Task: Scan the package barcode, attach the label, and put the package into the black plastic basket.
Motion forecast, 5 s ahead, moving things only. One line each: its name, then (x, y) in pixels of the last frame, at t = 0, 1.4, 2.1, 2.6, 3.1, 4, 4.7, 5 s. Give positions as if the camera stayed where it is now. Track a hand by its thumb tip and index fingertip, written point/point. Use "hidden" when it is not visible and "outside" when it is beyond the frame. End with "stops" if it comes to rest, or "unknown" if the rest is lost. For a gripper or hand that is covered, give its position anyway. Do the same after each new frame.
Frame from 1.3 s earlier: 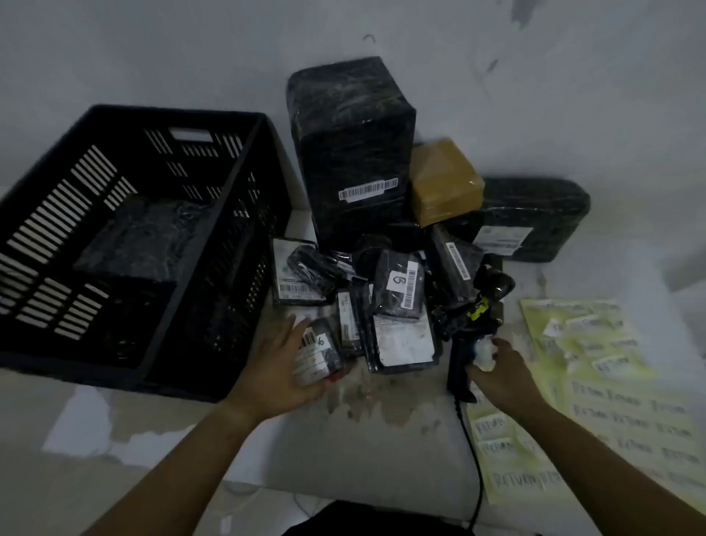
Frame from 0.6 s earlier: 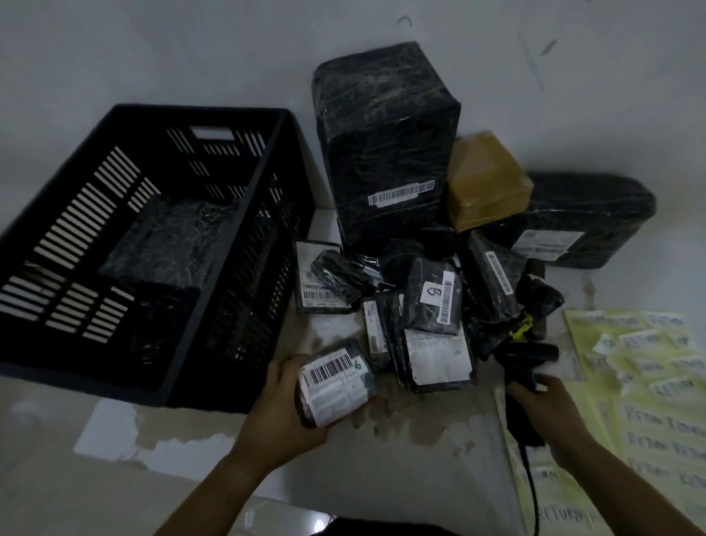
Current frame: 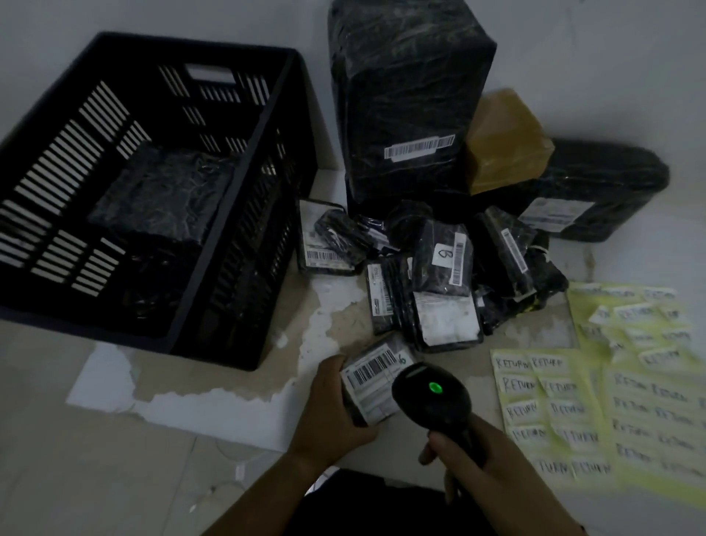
small wrapped package with red edge and green 6: (377, 379) (371, 402) (371, 412) (406, 420) (367, 395) (374, 381) (366, 381) (363, 381)
black handheld barcode scanner: (443, 418) (469, 409) (442, 407) (453, 384) stops
white RETURN sticker: (548, 362) (548, 362) (548, 362) (548, 362) (548, 364) (568, 340) (379, 402) (370, 393)
left hand: (385, 421)/(349, 354) (368, 450)/(340, 378) (372, 462)/(340, 385) (406, 481)/(371, 396) (376, 455)/(344, 378) (368, 432)/(345, 347) (344, 382)/(333, 350) (348, 384)/(330, 349)
right hand: (428, 427)/(418, 433) (454, 435)/(465, 410) (441, 425)/(454, 393) (576, 389)/(578, 374) (568, 365)/(566, 365) (578, 346)/(589, 350) (391, 397)/(402, 396) (380, 388)/(389, 386)

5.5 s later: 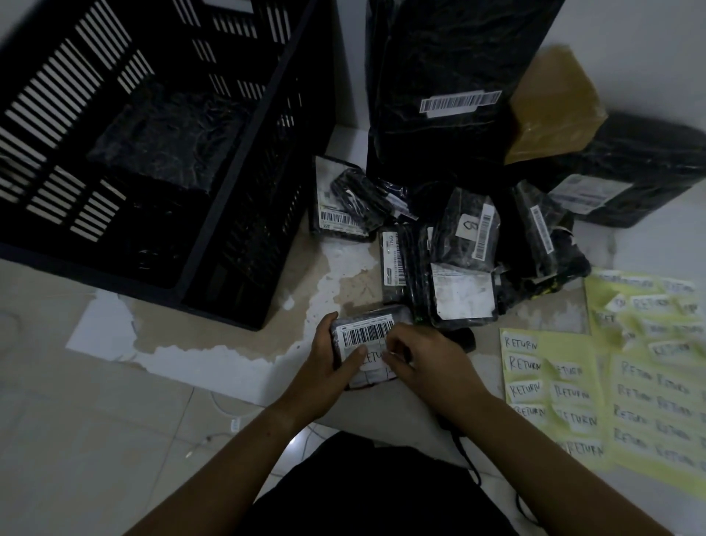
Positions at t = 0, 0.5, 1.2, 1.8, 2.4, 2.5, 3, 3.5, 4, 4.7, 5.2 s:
small wrapped package with red edge and green 6: (371, 347) (374, 345) (376, 347) (382, 342) (364, 223) (353, 184) outside (244, 97) (256, 128) (231, 115) (236, 126)
white RETURN sticker: (376, 357) (378, 355) (380, 359) (381, 355) (386, 233) (383, 189) outside (266, 102) (277, 133) hidden hidden
left hand: (364, 345)/(342, 310) (364, 348)/(347, 315) (371, 358)/(341, 315) (360, 329)/(345, 284) (101, 207)/(113, 222) (85, 220)/(80, 249) (109, 198)/(122, 187) (110, 200)/(128, 176) (110, 196)/(131, 178) (115, 202)/(130, 184) (117, 206)/(137, 186)
right hand: (384, 355)/(394, 353) (384, 346)/(410, 304) (389, 356)/(410, 308) (385, 390)/(406, 291) (381, 305)/(422, 181) (369, 261)/(413, 135) (223, 36)/outside (260, 62)/(200, 54) (287, 129)/(238, 83) (261, 144)/(270, 142) (250, 150)/(262, 141)

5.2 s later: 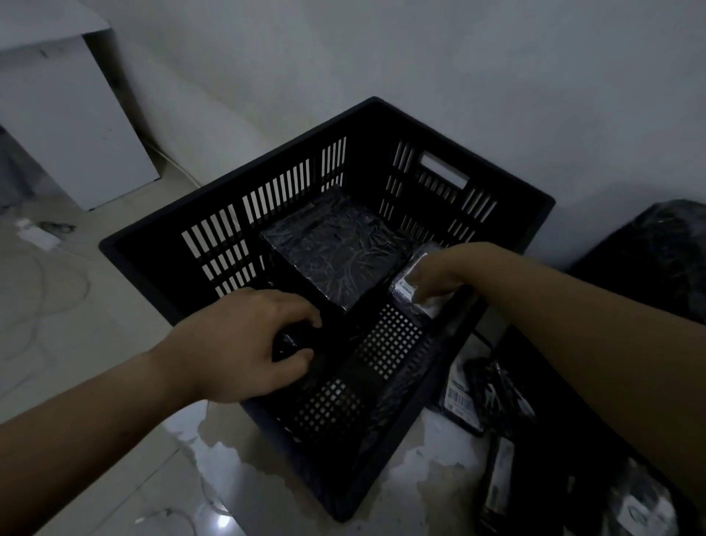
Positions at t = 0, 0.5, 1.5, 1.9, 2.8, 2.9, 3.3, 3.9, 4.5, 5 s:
small wrapped package with red edge and green 6: (417, 282) (491, 329) hidden hidden hidden hidden hidden hidden hidden hidden
small black package marked B: (640, 504) (640, 504) (638, 528) (611, 512) outside outside outside outside outside outside
left hand: (313, 351)/(326, 322) (337, 352)/(336, 323) outside outside/(590, 513) outside outside outside outside outside outside
right hand: (416, 304)/(422, 292) (536, 469)/(519, 351) outside outside outside outside outside outside outside outside

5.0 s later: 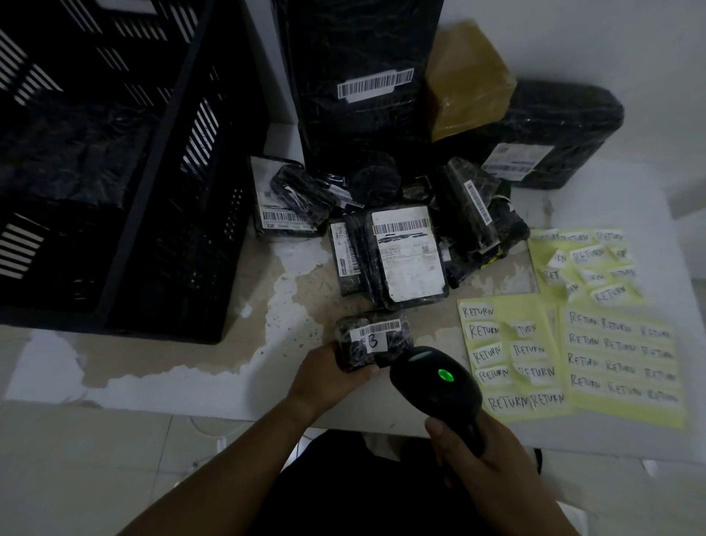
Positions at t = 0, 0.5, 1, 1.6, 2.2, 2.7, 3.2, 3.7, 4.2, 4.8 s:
black handheld barcode scanner: (443, 398) (447, 361) (414, 351) (412, 364) stops
small black package marked B: (373, 340) (373, 342) (340, 342) (337, 351) (341, 351) (343, 350) (346, 350) (345, 347) (339, 345) (338, 345)
white RETURN sticker: (478, 311) (478, 311) (478, 311) (478, 311) (478, 311) (478, 311) (485, 304) (466, 297) (345, 353) (341, 353)
left hand: (376, 364)/(359, 345) (375, 365)/(358, 345) (346, 365)/(334, 343) (341, 370)/(330, 350) (350, 374)/(337, 354) (350, 374)/(338, 353) (354, 372)/(338, 350) (355, 373)/(340, 351) (325, 347)/(324, 308) (325, 344)/(323, 316)
right hand: (428, 419)/(436, 433) (433, 384)/(436, 376) (401, 381)/(416, 355) (458, 353)/(467, 338) (495, 321)/(494, 302) (495, 304)/(495, 303) (502, 296)/(510, 298) (481, 294)/(488, 297) (356, 347)/(365, 345) (352, 352)/(358, 348)

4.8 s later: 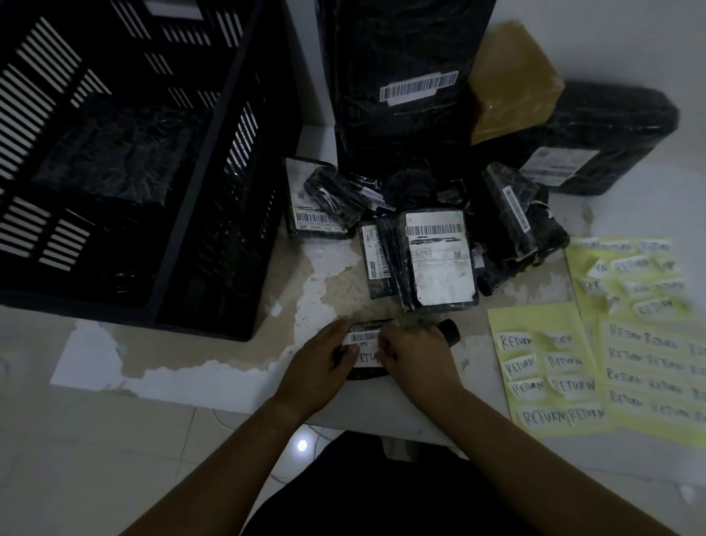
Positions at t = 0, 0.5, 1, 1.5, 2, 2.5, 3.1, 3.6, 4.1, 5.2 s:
small black package marked B: (367, 348) (370, 350) (364, 330) (381, 312) (389, 304) (388, 216) (149, 115) (236, 210) hidden (150, 179)
white RETURN sticker: (370, 356) (371, 357) (361, 340) (379, 323) (388, 315) (391, 225) (165, 125) (242, 213) hidden (157, 178)
left hand: (355, 346)/(353, 318) (355, 352)/(351, 318) (343, 325)/(340, 304) (374, 305)/(354, 281) (373, 301)/(361, 273) (153, 207)/(178, 197) (115, 285)/(69, 293) (123, 291)/(65, 277) (100, 262)/(71, 287) (87, 256)/(58, 270)
right hand: (380, 356)/(387, 352) (386, 362)/(396, 339) (364, 340)/(390, 295) (386, 307)/(409, 270) (401, 298)/(409, 269) (413, 211)/(426, 186) (128, 61)/(126, 37) (229, 185)/(235, 173) (226, 221)/(219, 242) (170, 174)/(118, 150)

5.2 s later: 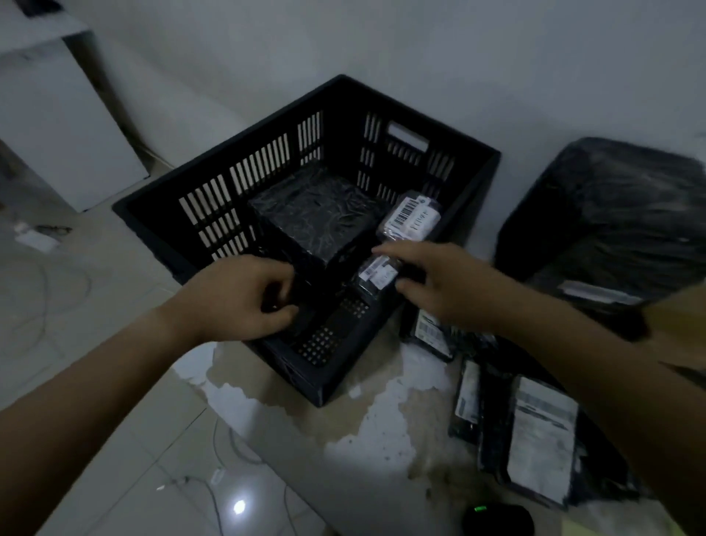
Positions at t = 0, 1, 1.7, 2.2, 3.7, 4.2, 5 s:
black handheld barcode scanner: (496, 523) outside outside outside outside outside (423, 443)
flat black package with large white shipping label: (543, 440) (546, 450) (529, 464) (489, 522) (481, 495) (461, 488) (395, 445)
left hand: (299, 304)/(274, 303) (520, 457)/(498, 433) (502, 475)/(501, 465) outside/(457, 510) (465, 518)/(453, 485) (437, 504)/(433, 477) (372, 458)/(370, 437)
right hand: (396, 280)/(369, 245) outside outside outside outside outside (405, 485)/(427, 435)

